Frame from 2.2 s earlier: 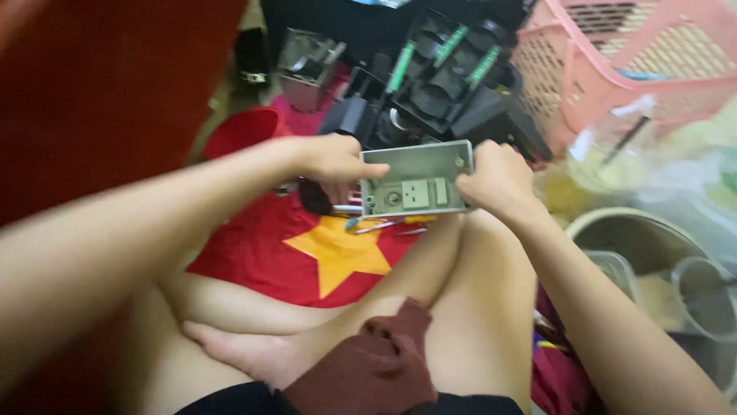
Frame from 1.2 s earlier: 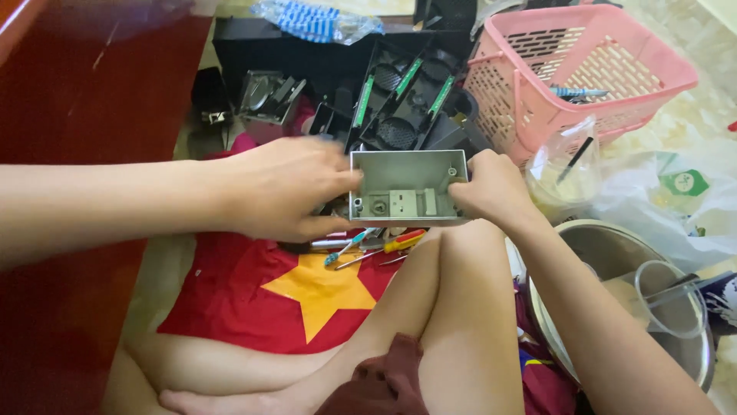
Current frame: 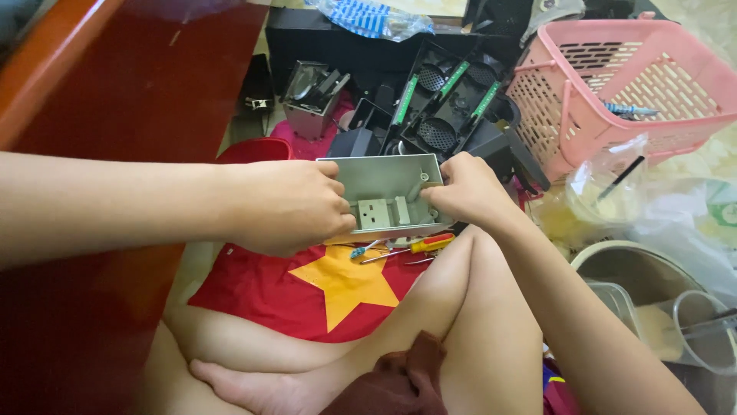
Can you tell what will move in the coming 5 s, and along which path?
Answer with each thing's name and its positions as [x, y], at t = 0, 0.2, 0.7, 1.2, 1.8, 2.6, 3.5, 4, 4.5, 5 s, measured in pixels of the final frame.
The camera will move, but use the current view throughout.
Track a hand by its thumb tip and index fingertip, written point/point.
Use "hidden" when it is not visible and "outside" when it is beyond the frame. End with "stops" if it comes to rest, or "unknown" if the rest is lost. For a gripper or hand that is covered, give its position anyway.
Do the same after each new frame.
gray open rectangular housing: [385, 195] [389, 194] [380, 200] [380, 196] [375, 178] [382, 195] [374, 166] [393, 195] [384, 201] [379, 203]
left hand: [317, 237]/[328, 226] [339, 253]/[339, 225] [330, 229]/[333, 230] [338, 215]/[340, 226] [313, 209]/[318, 211] [338, 231]/[337, 217] [290, 190]/[295, 187] [331, 224]/[328, 210] [328, 230]/[328, 223] [326, 231]/[325, 223]
right hand: [431, 199]/[435, 190] [440, 196]/[446, 189] [419, 217]/[435, 212] [412, 219]/[419, 204] [412, 192]/[427, 175] [411, 216]/[430, 196] [414, 195]/[419, 181] [420, 221]/[431, 204] [409, 221]/[427, 202] [405, 227]/[421, 204]

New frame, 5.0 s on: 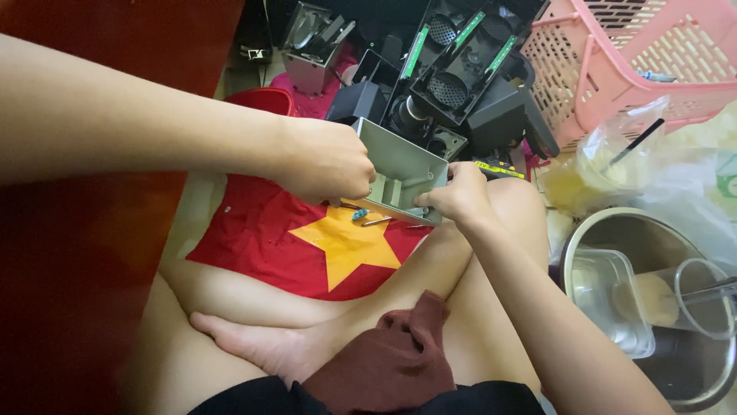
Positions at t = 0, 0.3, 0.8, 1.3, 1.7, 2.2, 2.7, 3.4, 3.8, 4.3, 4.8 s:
gray open rectangular housing: [395, 173] [390, 152] [372, 148] [382, 164] [383, 169] [377, 172] [375, 174] [376, 168] [372, 175] [373, 177] [382, 168]
left hand: [342, 199]/[341, 191] [323, 183]/[325, 166] [316, 183]/[314, 172] [331, 201]/[331, 185] [329, 206]/[331, 191] [324, 203]/[324, 186] [324, 210]/[329, 198] [328, 201]/[325, 193] [325, 202]/[322, 196] [318, 208]/[328, 197] [321, 202]/[331, 186]
right hand: [419, 200]/[436, 177] [417, 183]/[434, 162] [405, 177]/[424, 150] [412, 181]/[428, 166] [410, 191]/[427, 168] [409, 196]/[424, 174] [393, 192]/[405, 178] [404, 191]/[421, 174] [400, 193]/[417, 179] [402, 200]/[420, 180] [402, 193]/[418, 169]

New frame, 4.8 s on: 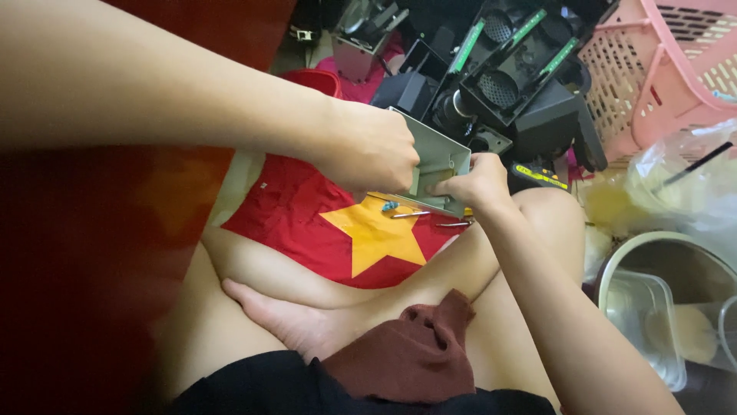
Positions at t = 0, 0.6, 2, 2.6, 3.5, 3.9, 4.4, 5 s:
gray open rectangular housing: [423, 163] [410, 139] [425, 158] [430, 154] [427, 189] [417, 155] [422, 163] [422, 172]
left hand: [362, 190]/[374, 174] [335, 165]/[338, 152] [358, 185]/[366, 166] [364, 175]/[377, 163] [367, 216]/[383, 200] [352, 177]/[354, 158] [382, 185]/[364, 164] [365, 193]/[370, 181]
right hand: [438, 190]/[456, 169] [428, 176]/[448, 151] [438, 190]/[465, 164] [450, 191]/[473, 167] [441, 201]/[464, 188] [431, 174]/[452, 162] [438, 185]/[458, 173] [432, 201]/[446, 180]

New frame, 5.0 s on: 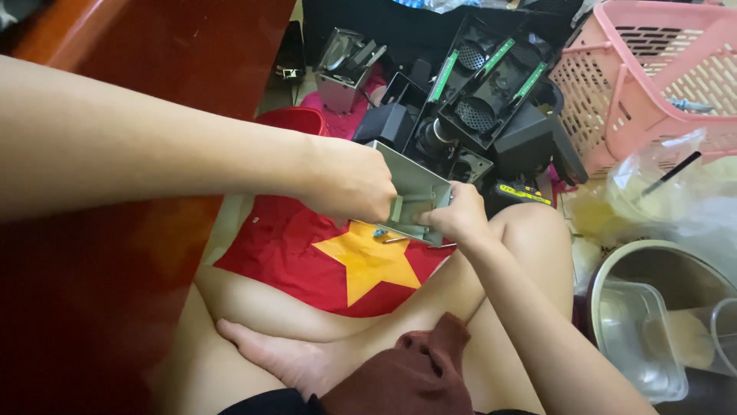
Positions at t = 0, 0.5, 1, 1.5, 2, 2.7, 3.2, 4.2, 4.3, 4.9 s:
gray open rectangular housing: [405, 194] [397, 173] [416, 192] [410, 183] [422, 185] [415, 201] [401, 181] [424, 192] stops
left hand: [350, 219]/[354, 207] [337, 199]/[333, 181] [372, 211]/[356, 195] [362, 206]/[348, 190] [364, 222]/[372, 198] [353, 232]/[365, 212] [349, 218]/[353, 198] [381, 240]/[373, 213] [388, 237]/[378, 216] [393, 234]/[384, 217]
right hand: [419, 219]/[432, 198] [411, 200]/[430, 175] [431, 219]/[447, 196] [419, 205]/[443, 184] [436, 211]/[456, 187] [429, 216]/[451, 198] [457, 189]/[464, 200] [404, 237]/[403, 215] [402, 237]/[402, 220] [400, 234]/[406, 226]

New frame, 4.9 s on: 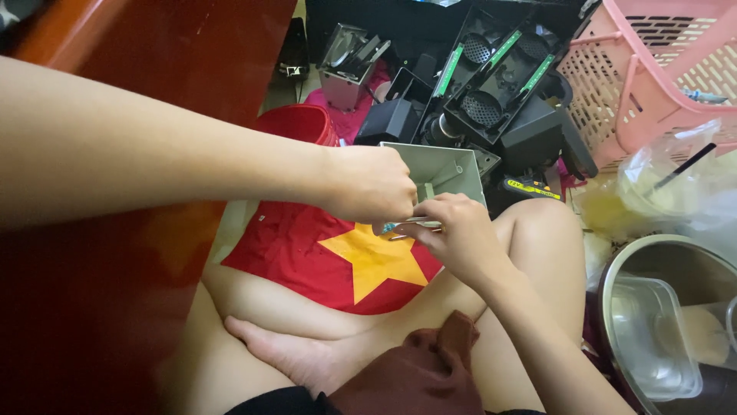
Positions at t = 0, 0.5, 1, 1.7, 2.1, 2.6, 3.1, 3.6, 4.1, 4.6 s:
gray open rectangular housing: [430, 186] [425, 185] [417, 178] [404, 152] [409, 179] [404, 176] [396, 173] [401, 181] [398, 182] [395, 182]
left hand: [399, 227]/[390, 210] [378, 221]/[380, 210] [364, 223]/[364, 195] [336, 183]/[335, 175] [355, 223]/[364, 198] [346, 221]/[347, 191] [348, 218]/[344, 189] [361, 214]/[360, 195] [350, 228]/[350, 198] [348, 218]/[352, 197]
right hand: [405, 227]/[411, 218] [400, 234]/[412, 221] [406, 229]/[408, 222] [404, 203]/[406, 202] [406, 232]/[407, 218] [394, 233]/[406, 218] [389, 231]/[400, 213] [380, 247]/[392, 230] [394, 239]/[403, 221] [397, 231]/[404, 221]

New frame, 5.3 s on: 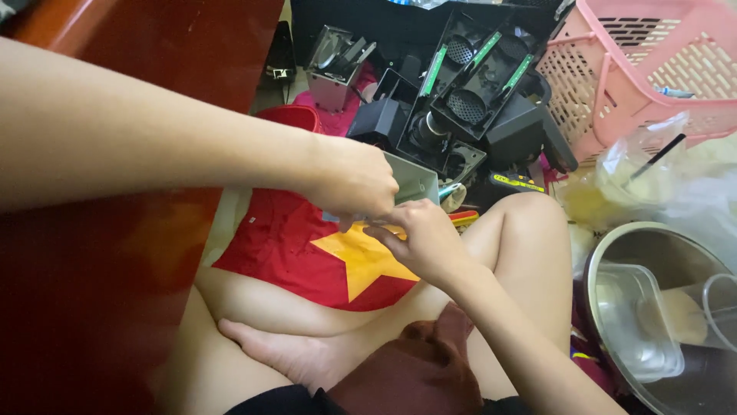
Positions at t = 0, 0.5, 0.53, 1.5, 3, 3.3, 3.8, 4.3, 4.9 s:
gray open rectangular housing: [388, 190] [384, 187] [384, 185] [381, 207] [369, 237] [355, 249] [351, 248] [341, 274] [340, 253]
left hand: [357, 223]/[363, 212] [341, 219]/[352, 200] [339, 219]/[351, 200] [355, 242]/[362, 224] [387, 243]/[360, 226] [385, 226]/[358, 231] [353, 214]/[338, 233] [312, 235]/[318, 265] [298, 236]/[304, 244]
right hand: [373, 231]/[376, 226] [396, 236]/[405, 231] [396, 237]/[404, 233] [373, 249]/[376, 232] [459, 192]/[457, 194] [461, 202]/[458, 211] [380, 319]/[364, 307] [355, 245]/[344, 227] [293, 311]/[293, 272]

